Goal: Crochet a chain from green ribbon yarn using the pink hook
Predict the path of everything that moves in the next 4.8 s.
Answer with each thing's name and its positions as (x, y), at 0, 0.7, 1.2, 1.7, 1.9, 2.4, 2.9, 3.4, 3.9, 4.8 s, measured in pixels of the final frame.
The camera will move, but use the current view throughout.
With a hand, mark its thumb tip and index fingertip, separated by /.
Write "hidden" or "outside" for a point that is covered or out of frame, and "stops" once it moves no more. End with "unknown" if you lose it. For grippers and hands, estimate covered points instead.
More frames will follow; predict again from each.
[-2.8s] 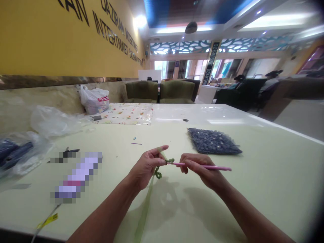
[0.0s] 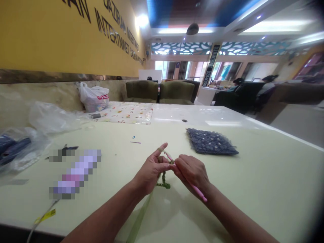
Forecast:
pink crochet hook: (186, 177) (193, 178) (192, 172) (200, 165) (202, 164) (201, 166) (192, 174) (190, 177) (188, 176) (191, 167)
green ribbon yarn chain: (165, 176) (161, 167) (166, 170) (167, 166) (167, 166) (166, 165) (168, 162) (167, 178) (170, 177) (166, 169)
left hand: (174, 166)/(167, 144) (164, 160)/(167, 143) (175, 166)/(175, 149) (170, 161)/(174, 151) (168, 162)/(173, 151) (168, 161)/(172, 149) (170, 156)/(169, 147) (175, 166)/(175, 151) (176, 166)/(176, 152) (175, 168)/(177, 150)
right hand: (172, 163)/(179, 172) (179, 166)/(182, 176) (178, 162)/(176, 165) (185, 157)/(179, 162) (186, 158)/(180, 164) (183, 160)/(178, 166) (177, 161)/(177, 168) (176, 164)/(179, 171) (175, 164)/(179, 169) (178, 162)/(177, 170)

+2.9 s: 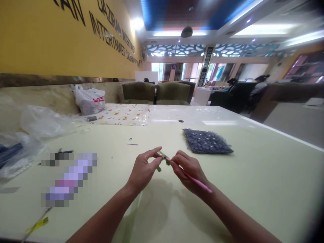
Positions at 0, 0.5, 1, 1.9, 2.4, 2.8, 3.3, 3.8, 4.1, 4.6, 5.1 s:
pink crochet hook: (187, 175) (185, 177) (183, 176) (186, 168) (192, 160) (186, 170) (178, 175) (185, 173) (180, 180) (194, 173) (190, 171)
green ribbon yarn chain: (163, 163) (162, 180) (166, 179) (162, 171) (165, 166) (161, 168) (161, 174) (162, 174) (161, 176) (153, 167) (164, 172)
left hand: (165, 157)/(165, 148) (170, 167)/(170, 152) (172, 167)/(171, 153) (170, 169)/(172, 151) (163, 156)/(157, 139) (167, 161)/(153, 139) (171, 165)/(162, 148) (170, 171)/(158, 142) (171, 170)/(167, 149) (157, 162)/(162, 144) (171, 169)/(173, 156)
right hand: (172, 162)/(172, 169) (171, 165)/(175, 171) (170, 165)/(174, 170) (172, 163)/(172, 171) (179, 152)/(175, 161) (170, 160)/(171, 170) (166, 163)/(173, 170) (169, 166)/(174, 174) (167, 166)/(172, 173) (178, 163)/(179, 174) (174, 163)/(170, 164)

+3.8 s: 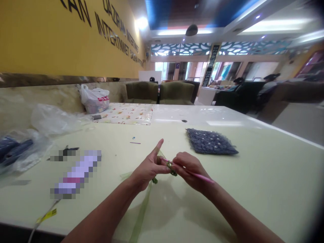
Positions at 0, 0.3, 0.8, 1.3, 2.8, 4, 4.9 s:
pink crochet hook: (188, 171) (183, 179) (197, 172) (193, 170) (191, 174) (198, 166) (199, 167)
green ribbon yarn chain: (165, 172) (164, 174) (156, 165) (167, 170) (169, 165) (163, 161) (161, 165)
left hand: (173, 169)/(161, 141) (175, 169)/(170, 148) (160, 160)/(165, 143) (174, 168)/(176, 154) (171, 163)/(170, 148) (168, 163)/(169, 145) (165, 162)/(170, 149)
right hand: (172, 164)/(177, 172) (170, 165)/(175, 172) (181, 161)/(182, 172) (177, 162)/(173, 162) (174, 164)/(175, 170) (181, 159)/(180, 170) (181, 160)/(182, 170)

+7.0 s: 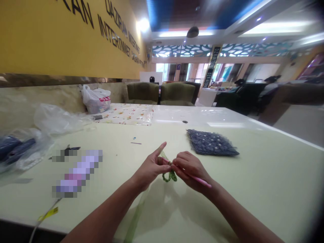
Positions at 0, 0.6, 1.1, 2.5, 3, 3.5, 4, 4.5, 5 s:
pink crochet hook: (189, 175) (189, 178) (189, 177) (192, 174) (190, 178) (191, 178) (188, 172) (187, 178) (194, 165)
green ribbon yarn chain: (170, 175) (163, 167) (170, 172) (166, 164) (167, 169) (170, 172) (170, 174) (165, 167) (162, 165)
left hand: (174, 167)/(164, 144) (162, 159)/(165, 142) (171, 164)/(164, 140) (166, 157)/(163, 140) (167, 159)/(163, 141) (169, 163)/(165, 143) (171, 166)/(166, 145) (164, 159)/(164, 143) (165, 157)/(166, 143)
right hand: (172, 165)/(176, 172) (176, 165)/(178, 173) (175, 163)/(178, 172) (179, 162)/(180, 170) (175, 163)/(177, 172) (174, 164)/(176, 171) (172, 165)/(175, 172) (175, 165)/(176, 173) (180, 158)/(181, 169)

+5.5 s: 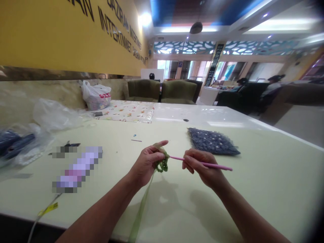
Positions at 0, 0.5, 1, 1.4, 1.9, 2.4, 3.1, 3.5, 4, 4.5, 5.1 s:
pink crochet hook: (199, 163) (196, 166) (201, 163) (197, 168) (191, 175) (191, 177) (197, 167) (198, 164) (200, 166) (198, 166) (201, 169)
green ribbon yarn chain: (163, 162) (167, 167) (164, 161) (164, 161) (173, 170) (170, 169) (169, 167) (172, 167) (173, 170) (174, 170) (166, 170)
left hand: (167, 155)/(168, 142) (170, 158)/(172, 146) (167, 154)/(168, 142) (168, 154)/(165, 140) (174, 161)/(163, 136) (171, 161)/(170, 145) (172, 161)/(171, 144) (172, 159)/(177, 152) (171, 159)/(180, 156) (169, 165)/(175, 152) (166, 162)/(173, 153)
right hand: (184, 157)/(186, 169) (184, 160)/(187, 171) (185, 155)/(188, 168) (180, 158)/(184, 168) (175, 162)/(179, 170) (177, 164)/(179, 171) (180, 159)/(181, 167) (184, 157)/(177, 158) (183, 160)/(175, 159) (184, 163)/(176, 164) (185, 164)/(173, 167)

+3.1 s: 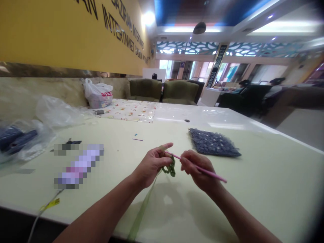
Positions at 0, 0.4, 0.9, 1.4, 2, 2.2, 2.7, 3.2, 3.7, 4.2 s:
pink crochet hook: (198, 167) (200, 165) (201, 166) (200, 166) (203, 169) (201, 168) (187, 177) (198, 173) (200, 168) (201, 164)
green ribbon yarn chain: (170, 167) (173, 166) (175, 169) (175, 170) (168, 169) (167, 168) (171, 160) (169, 162) (174, 161) (181, 165)
left hand: (173, 160)/(173, 144) (174, 159)/(179, 151) (172, 159)/(181, 156) (171, 164)/(176, 151) (167, 161)/(174, 152) (167, 161)/(174, 152) (173, 159)/(169, 144) (168, 154)/(172, 144) (175, 160)/(175, 146) (172, 153)/(175, 150)
right hand: (181, 159)/(182, 167) (186, 157)/(178, 158) (185, 160)/(177, 159) (186, 162)/(177, 164) (186, 164)/(175, 167) (186, 163)/(174, 166) (175, 161)/(176, 166) (181, 162)/(180, 167) (182, 158)/(183, 168) (186, 155)/(182, 161)

